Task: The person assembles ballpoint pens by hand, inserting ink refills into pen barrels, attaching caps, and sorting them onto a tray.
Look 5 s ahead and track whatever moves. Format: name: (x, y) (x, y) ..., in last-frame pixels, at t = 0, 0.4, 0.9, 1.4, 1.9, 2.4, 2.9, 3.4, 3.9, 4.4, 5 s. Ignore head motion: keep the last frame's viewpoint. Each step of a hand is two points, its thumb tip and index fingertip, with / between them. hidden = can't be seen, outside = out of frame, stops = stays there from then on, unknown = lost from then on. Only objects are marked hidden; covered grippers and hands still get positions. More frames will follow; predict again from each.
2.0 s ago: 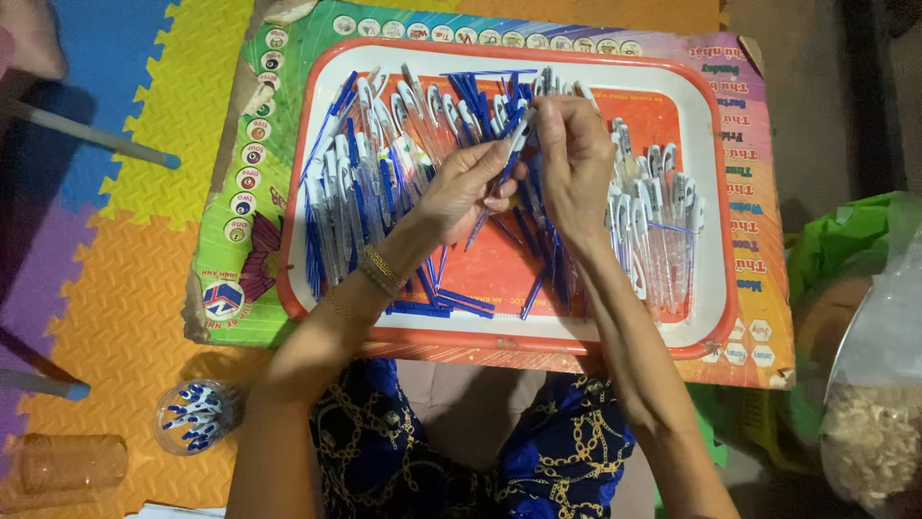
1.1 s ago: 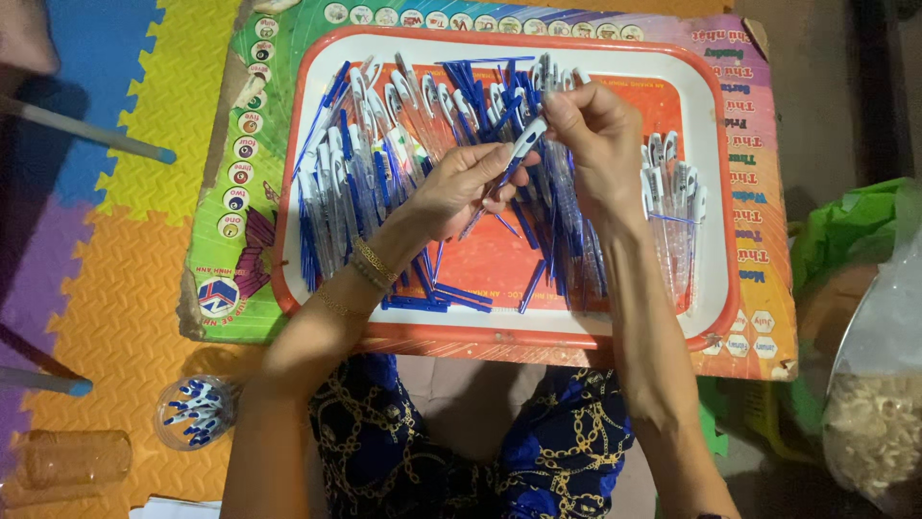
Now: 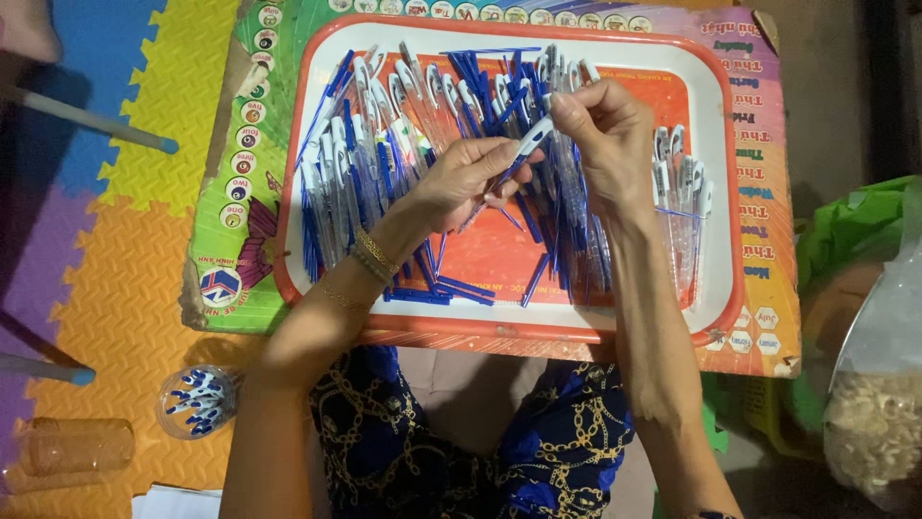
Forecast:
clear pen with white clip and blue refill: (507, 173) (511, 176) (495, 185) (510, 174) (510, 176) (504, 177) (506, 180) (503, 177) (510, 183) (501, 180) (196, 253)
left hand: (516, 147)/(541, 161) (519, 148)/(541, 157) (510, 145)/(529, 150) (515, 145)/(537, 151) (515, 149)/(534, 156) (508, 152)/(530, 158) (514, 151)/(535, 160) (510, 151)/(530, 159) (518, 157)/(538, 167) (509, 149)/(526, 155) (201, 237)/(200, 187)
right hand: (554, 99)/(564, 109) (557, 90)/(550, 102) (531, 102)/(531, 113) (547, 85)/(552, 82) (557, 85)/(543, 83) (549, 98)/(537, 106) (542, 102)/(551, 99) (544, 101)/(533, 105) (547, 107)/(556, 116) (547, 103)/(539, 134) (506, 212)/(501, 210)

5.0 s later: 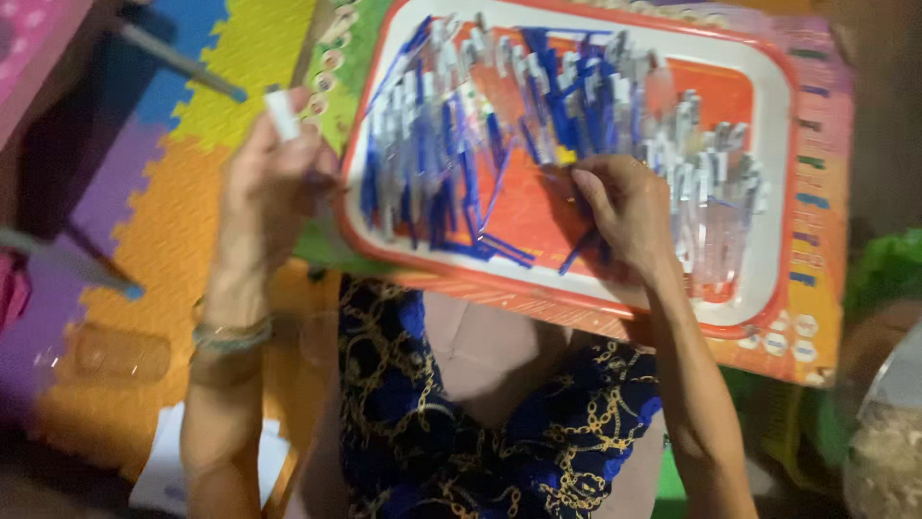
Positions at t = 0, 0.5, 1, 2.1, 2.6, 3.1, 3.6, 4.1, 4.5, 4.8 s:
clear pen with white clip and blue refill: (300, 151) (169, 313) (239, 316) hidden hidden hidden hidden hidden hidden hidden
thin blue ink refill: hidden hidden hidden (529, 102) (525, 95) (525, 92) (518, 85) (521, 84) (550, 116) (530, 90)
left hand: (312, 134)/(311, 94) (158, 299)/(158, 298) (254, 332)/(251, 321) (537, 95)/(539, 95) (534, 94)/(538, 89) (539, 98)/(544, 95) (533, 95)/(540, 93) (536, 91)/(543, 91) (563, 123)/(567, 120) (550, 96)/(554, 108)
right hand: (583, 174)/(577, 173) (586, 179)/(588, 173) (571, 193)/(578, 179) (552, 146)/(553, 139) (567, 187)/(573, 185) (560, 169)/(561, 160) stops

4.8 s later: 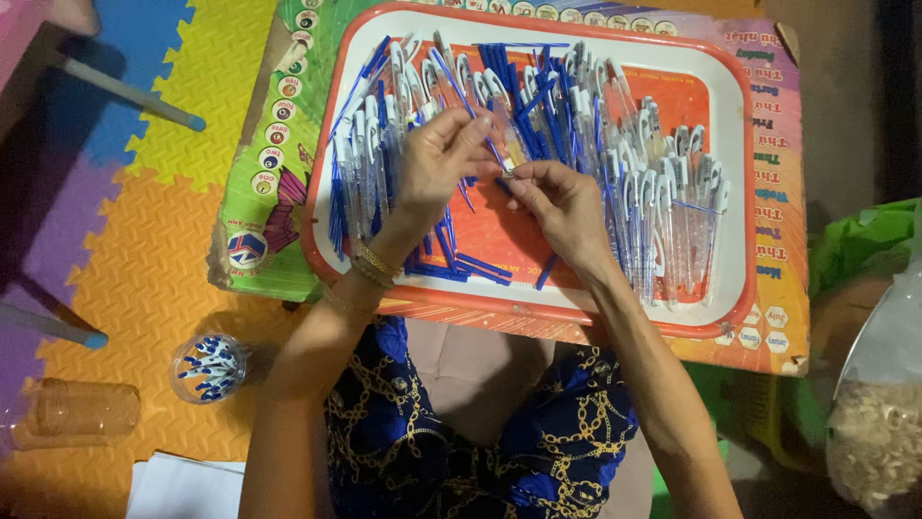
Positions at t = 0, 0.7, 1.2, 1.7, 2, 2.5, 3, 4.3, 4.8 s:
thin blue ink refill: (470, 111) (468, 114) (499, 133) (565, 118) (580, 111) (591, 133) (717, 53) (545, 127) hidden
clear pen barrel with white clip: hidden hidden hidden hidden hidden (465, 121) (519, 145) (542, 132) (517, 109)
left hand: (488, 116)/(495, 126) (479, 120)/(493, 121) (513, 153)/(516, 163) (500, 120)/(484, 77) (492, 108)/(476, 90) (481, 121)/(468, 102) (505, 163)/(511, 165) (531, 157)/(542, 152) (517, 134)/(535, 106)
right hand: (512, 185)/(512, 173) (512, 186)/(511, 176) (506, 190)/(511, 167) (532, 173)/(542, 160) (544, 166)/(548, 159) (545, 166)/(549, 174) (613, 94)/(615, 89) (601, 82)/(598, 81) (543, 205)/(557, 206)

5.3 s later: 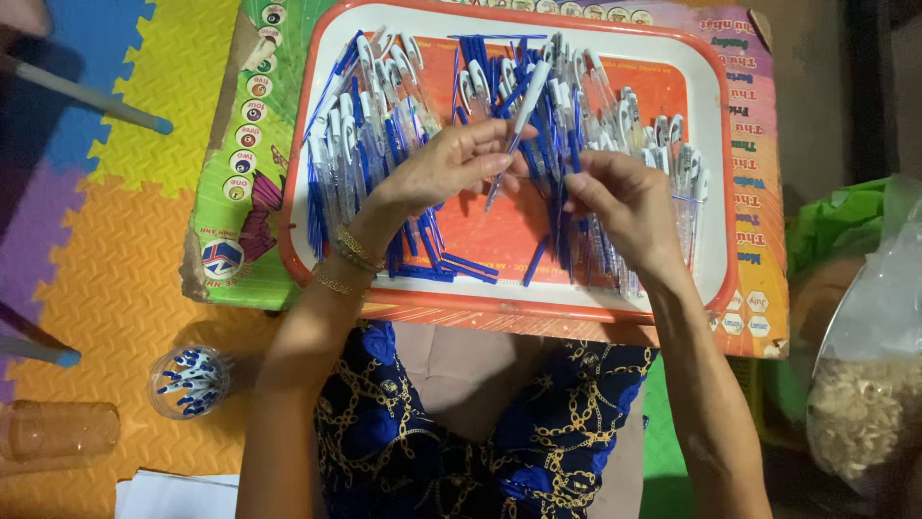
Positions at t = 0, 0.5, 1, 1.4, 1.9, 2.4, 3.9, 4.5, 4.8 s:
clear pen barrel with white clip: (516, 137) (527, 164) (526, 167) (529, 168) (530, 168) (527, 166) (530, 164) (535, 177) (524, 181)
short blue plastic tube: (576, 160) (611, 139) (644, 103) (643, 111) (637, 104) (652, 99) (616, 122) (602, 113) (575, 118)
left hand: (510, 161)/(532, 129) (513, 184)/(541, 150) (515, 185)/(544, 161) (512, 180)/(542, 166) (513, 180)/(544, 159) (512, 176)/(546, 151) (520, 172)/(546, 156) (527, 190)/(557, 159) (529, 189)/(555, 169)
right hand: (573, 176)/(568, 169) (613, 148)/(621, 141) (649, 81)/(654, 117) (639, 93)/(648, 123) (638, 81)/(636, 91) (667, 69)/(662, 73) (633, 98)/(599, 104) (622, 81)/(603, 73) (587, 75)/(578, 70)

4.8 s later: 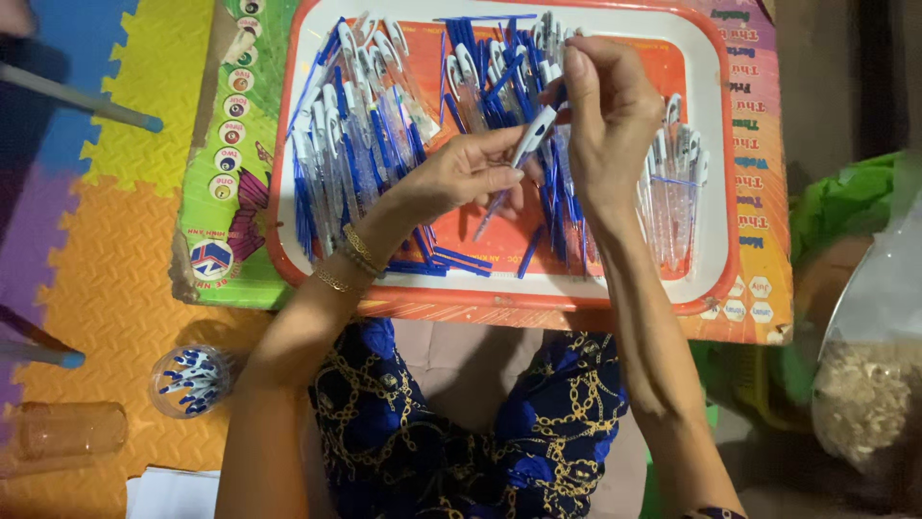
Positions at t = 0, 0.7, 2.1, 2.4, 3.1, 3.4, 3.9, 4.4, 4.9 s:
clear pen barrel with white clip: (514, 170) (513, 175) (509, 172) (499, 168) (503, 179) stops
left hand: (520, 178)/(547, 156) (527, 150)/(548, 143) (520, 143)/(544, 137) (514, 133)/(539, 119) (518, 148)/(541, 138) (515, 146)/(541, 132) (510, 138)/(531, 136) (511, 143)/(535, 132) (511, 148)/(535, 130)
right hand: (576, 56)/(568, 50) (568, 61)/(558, 68) (549, 69)/(552, 67) (548, 84)/(527, 92) (538, 97)/(536, 105) (534, 93)/(538, 86) (532, 96)/(526, 116) (535, 93)/(528, 87) (536, 99)/(524, 96)

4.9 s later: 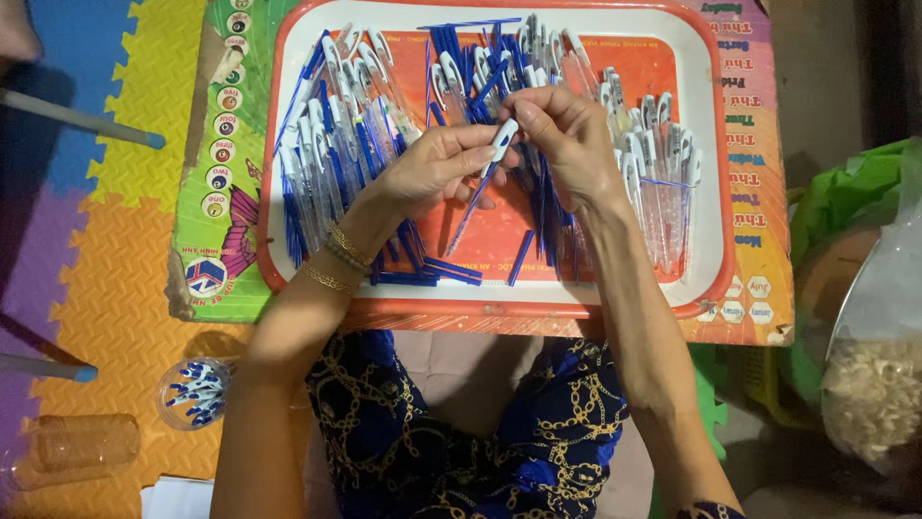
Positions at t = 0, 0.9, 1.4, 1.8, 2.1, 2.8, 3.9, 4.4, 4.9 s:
clear pen barrel with white clip: (483, 185) (485, 184) (485, 184) (485, 188) (480, 189) (475, 162) (175, 422) hidden hidden
left hand: (497, 156)/(521, 136) (497, 157)/(522, 139) (498, 155)/(523, 140) (500, 159)/(525, 142) (497, 152)/(521, 138) (480, 120)/(490, 71) (163, 423)/(156, 420) (186, 379)/(163, 364) (390, 155)/(394, 137)
right hand: (517, 107)/(506, 104) (523, 106)/(516, 106) (516, 105)/(525, 112) (513, 108)/(527, 123) (511, 108)/(516, 124) (518, 100)/(508, 88) (494, 126)/(491, 129) (464, 171)/(470, 162) (494, 169)/(508, 172)

